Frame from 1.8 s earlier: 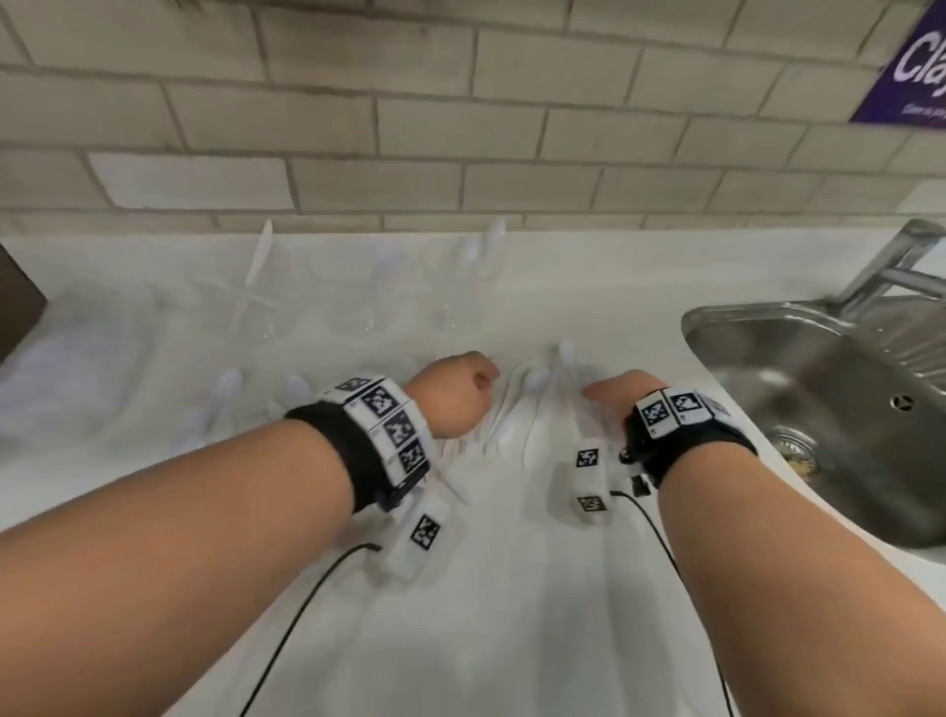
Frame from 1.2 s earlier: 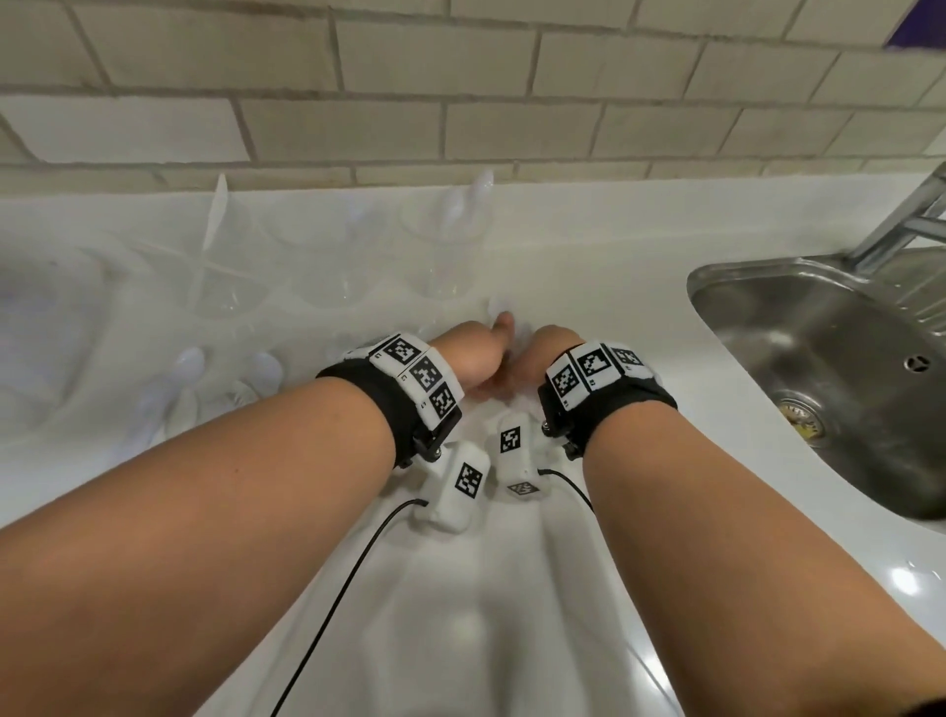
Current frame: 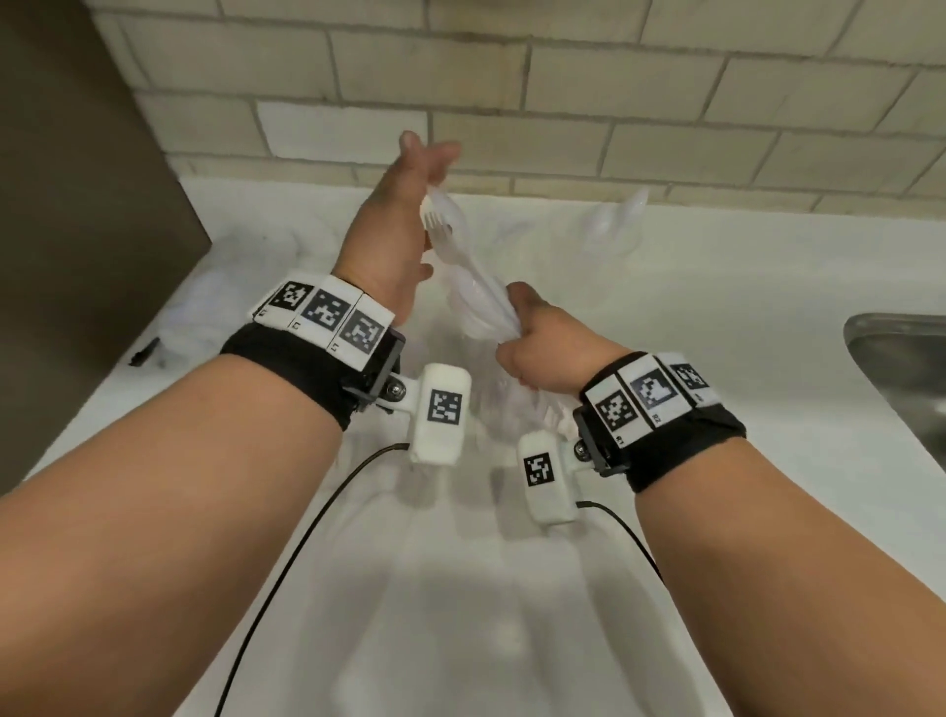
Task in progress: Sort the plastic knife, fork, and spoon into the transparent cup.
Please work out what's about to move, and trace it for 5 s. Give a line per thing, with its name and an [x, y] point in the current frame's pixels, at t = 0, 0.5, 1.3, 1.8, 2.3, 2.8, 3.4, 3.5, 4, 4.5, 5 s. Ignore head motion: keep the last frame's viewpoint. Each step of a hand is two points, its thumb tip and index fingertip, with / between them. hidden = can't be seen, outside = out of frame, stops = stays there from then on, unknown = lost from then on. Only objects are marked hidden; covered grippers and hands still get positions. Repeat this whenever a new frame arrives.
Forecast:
bunch of white plastic cutlery: [473, 281] [464, 219] [449, 234] [395, 256] [349, 247] [374, 251] [360, 247] [364, 254] [378, 259] [380, 252] [361, 265]
bunch of white plastic knives: hidden hidden hidden hidden hidden [413, 140] [407, 159] [402, 158] [401, 170] [410, 143] [433, 90]
left hand: [414, 138]/[463, 146] [301, 203]/[353, 219] [389, 265]/[464, 274] [456, 273]/[463, 286] [393, 235]/[396, 242] [418, 253]/[406, 259] [386, 231]/[396, 255] [398, 242]/[405, 251] [414, 262]/[400, 230] [406, 258]/[402, 272] [391, 260]/[405, 268]
right hand: [501, 347]/[498, 322] [435, 275]/[416, 230] [414, 303]/[400, 251] [390, 354]/[394, 354] [347, 197]/[376, 171] [455, 44]/[440, 73] [371, 193]/[390, 212] [366, 199]/[381, 211] [393, 202]/[399, 217] [387, 140]/[394, 161] [402, 73]/[401, 103]

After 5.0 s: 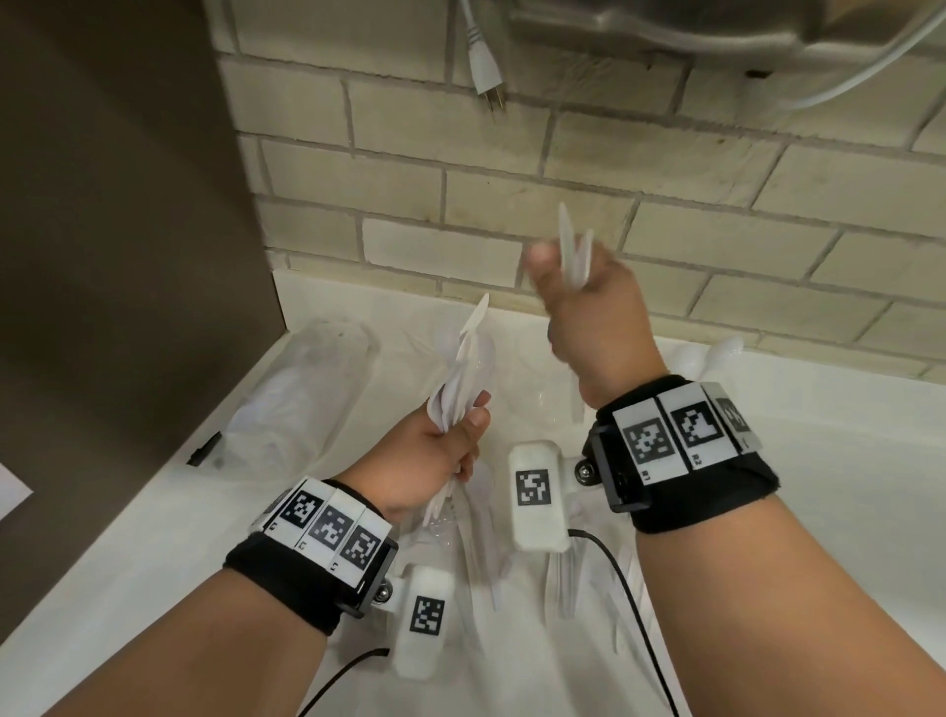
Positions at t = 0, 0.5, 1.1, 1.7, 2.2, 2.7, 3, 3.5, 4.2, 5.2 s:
bunch of white plastic cutlery: [454, 405] [459, 414] [415, 418] [362, 394] [408, 389] [432, 382] [456, 389] [463, 385] [438, 358] [444, 379]
bunch of white plastic knives: [573, 266] [544, 286] [557, 225] [473, 289] [472, 328] stops
bunch of white plastic forks: hidden hidden hidden hidden hidden [523, 336] [508, 313] [534, 290] [500, 340] [632, 257]
left hand: [485, 404]/[496, 410] [490, 413]/[487, 448] [439, 398]/[457, 422] [379, 376]/[399, 393] [428, 369]/[445, 377] [456, 381]/[461, 404] [484, 393]/[481, 395] [491, 401]/[485, 413] [471, 385]/[422, 363] [462, 371]/[462, 393]
right hand: [537, 239]/[529, 263] [506, 281]/[503, 306] [554, 206]/[542, 201] [443, 280]/[455, 269] [427, 324]/[451, 333] [531, 272]/[527, 300] [447, 323]/[476, 338] [517, 258]/[504, 294] [431, 367]/[464, 383] [628, 242]/[623, 236]

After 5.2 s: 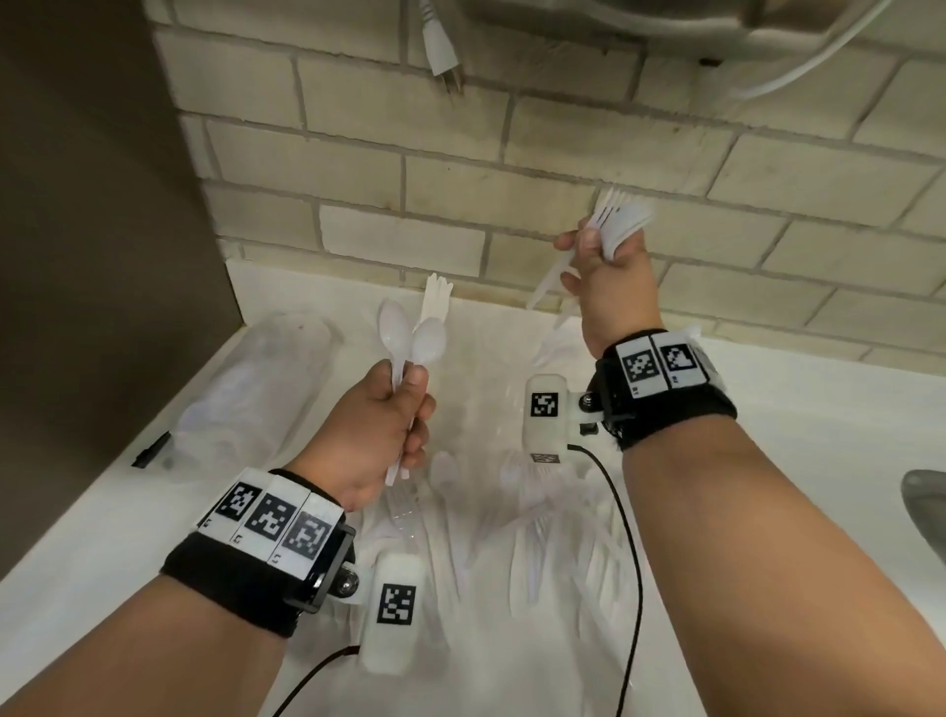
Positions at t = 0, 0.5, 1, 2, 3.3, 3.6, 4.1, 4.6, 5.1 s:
bunch of white plastic cutlery: [405, 370] [423, 373] [480, 395] [652, 338] [634, 375] stops
bunch of white plastic forks: [591, 244] [555, 299] [549, 315] [535, 354] stops
bunch of white plastic cutlery: [554, 532] [554, 532] [554, 532] [554, 532] [557, 488] [555, 482] [530, 497] [559, 318] [473, 367]
left hand: [422, 361]/[423, 383] [441, 372]/[461, 378] [503, 391]/[515, 406] [504, 456]/[502, 436] [543, 514]/[551, 530] [548, 524]/[561, 537] [529, 435]/[545, 451] [425, 393]/[481, 430] [403, 408]/[469, 422]
right hand: [587, 229]/[582, 223] [531, 290]/[555, 269] [487, 328]/[508, 302] [657, 316]/[675, 290] [541, 547]/[565, 521] [561, 514]/[577, 497] [552, 528]/[547, 512] [493, 353]/[506, 352] [406, 411]/[427, 380]

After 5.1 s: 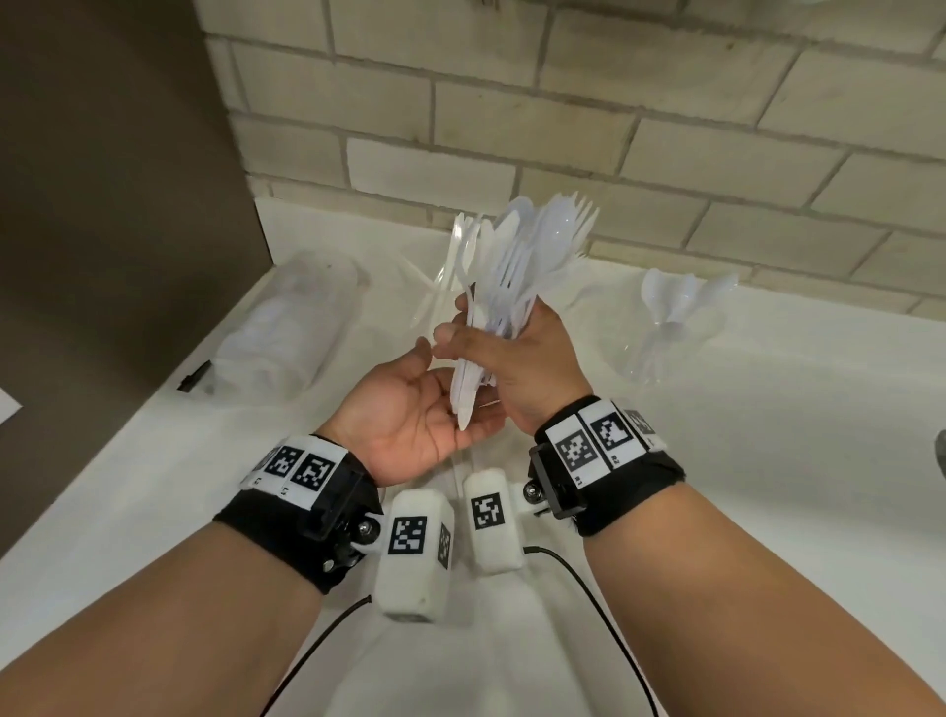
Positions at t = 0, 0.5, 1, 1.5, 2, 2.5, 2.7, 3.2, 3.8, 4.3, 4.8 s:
bunch of white plastic cutlery: [503, 296] [492, 292] [425, 330] [412, 339] [431, 336] [446, 342] [442, 337] [454, 339] [437, 346] [375, 360] [341, 352]
bunch of white plastic knives: hidden hidden hidden hidden hidden [545, 192] [511, 221] [489, 243] [518, 174] [488, 156] [460, 226]
left hand: [431, 340]/[495, 356] [431, 309]/[504, 331] [471, 317]/[490, 336] [452, 344]/[448, 363] [465, 356]/[467, 352] [497, 364]/[475, 364] [477, 345]/[461, 357] [490, 352]/[458, 324] [482, 357]/[473, 370] [411, 345]/[429, 349] [372, 340]/[390, 334]
right hand: [436, 336]/[457, 308] [433, 352]/[443, 349] [403, 431]/[408, 418] [396, 306]/[411, 268] [425, 278]/[423, 281] [594, 111]/[562, 138] [467, 215]/[467, 234] [461, 262]/[484, 293] [529, 137]/[533, 154] [481, 171]/[464, 144] [446, 213]/[474, 188]

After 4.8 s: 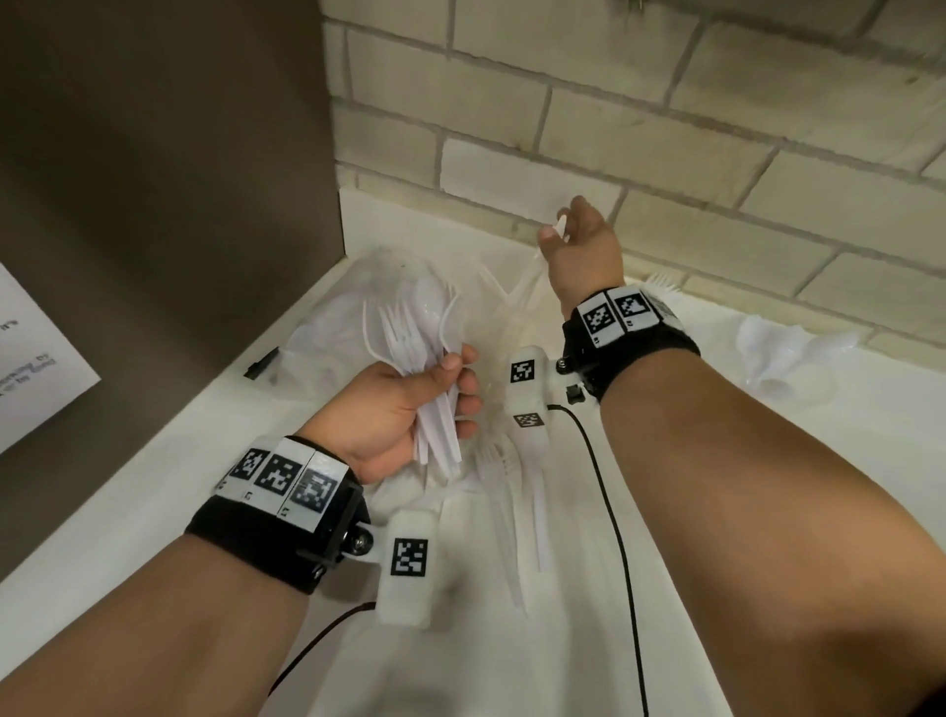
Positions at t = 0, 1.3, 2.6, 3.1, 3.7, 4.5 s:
bunch of white plastic cutlery: [424, 370] [496, 383] [498, 363] [507, 360] [492, 377] [526, 398]
bunch of white plastic knives: [550, 244] [585, 304] stops
bunch of white plastic forks: hidden [599, 330] [656, 321] [570, 341] [724, 226] [633, 325]
left hand: [457, 361]/[477, 357] [553, 394]/[577, 389] [555, 364]/[546, 392] [574, 399]/[549, 362] [526, 366]/[544, 389] [576, 390]/[601, 408]
right hand: [541, 230]/[572, 206] [605, 290]/[581, 303] [634, 293]/[646, 310] [526, 337]/[531, 340] [696, 235]/[709, 201] [684, 259]/[689, 245]

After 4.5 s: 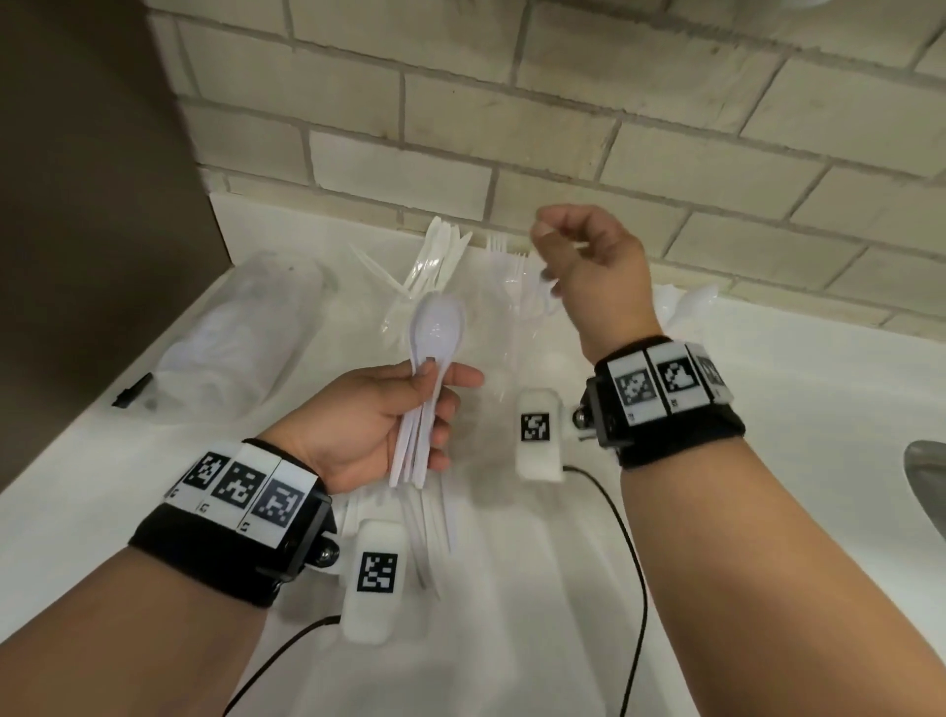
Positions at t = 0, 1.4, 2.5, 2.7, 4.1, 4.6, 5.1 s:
bunch of white plastic cutlery: [426, 384] [627, 346] stops
bunch of white plastic cutlery: [418, 520] [418, 520] [356, 473] [366, 469] [360, 487] [443, 350] [412, 362]
left hand: [448, 368]/[480, 382] [341, 522]/[304, 416] [351, 439]/[350, 431] [351, 425]/[370, 360] [335, 447]/[364, 395] [344, 400]/[387, 424] [418, 443]/[504, 524]
right hand: [537, 229]/[540, 216] [695, 276]/[694, 243] [360, 505]/[409, 468] [374, 504]/[413, 449] [389, 465]/[410, 429] [444, 318]/[434, 273] [426, 330]/[436, 270]

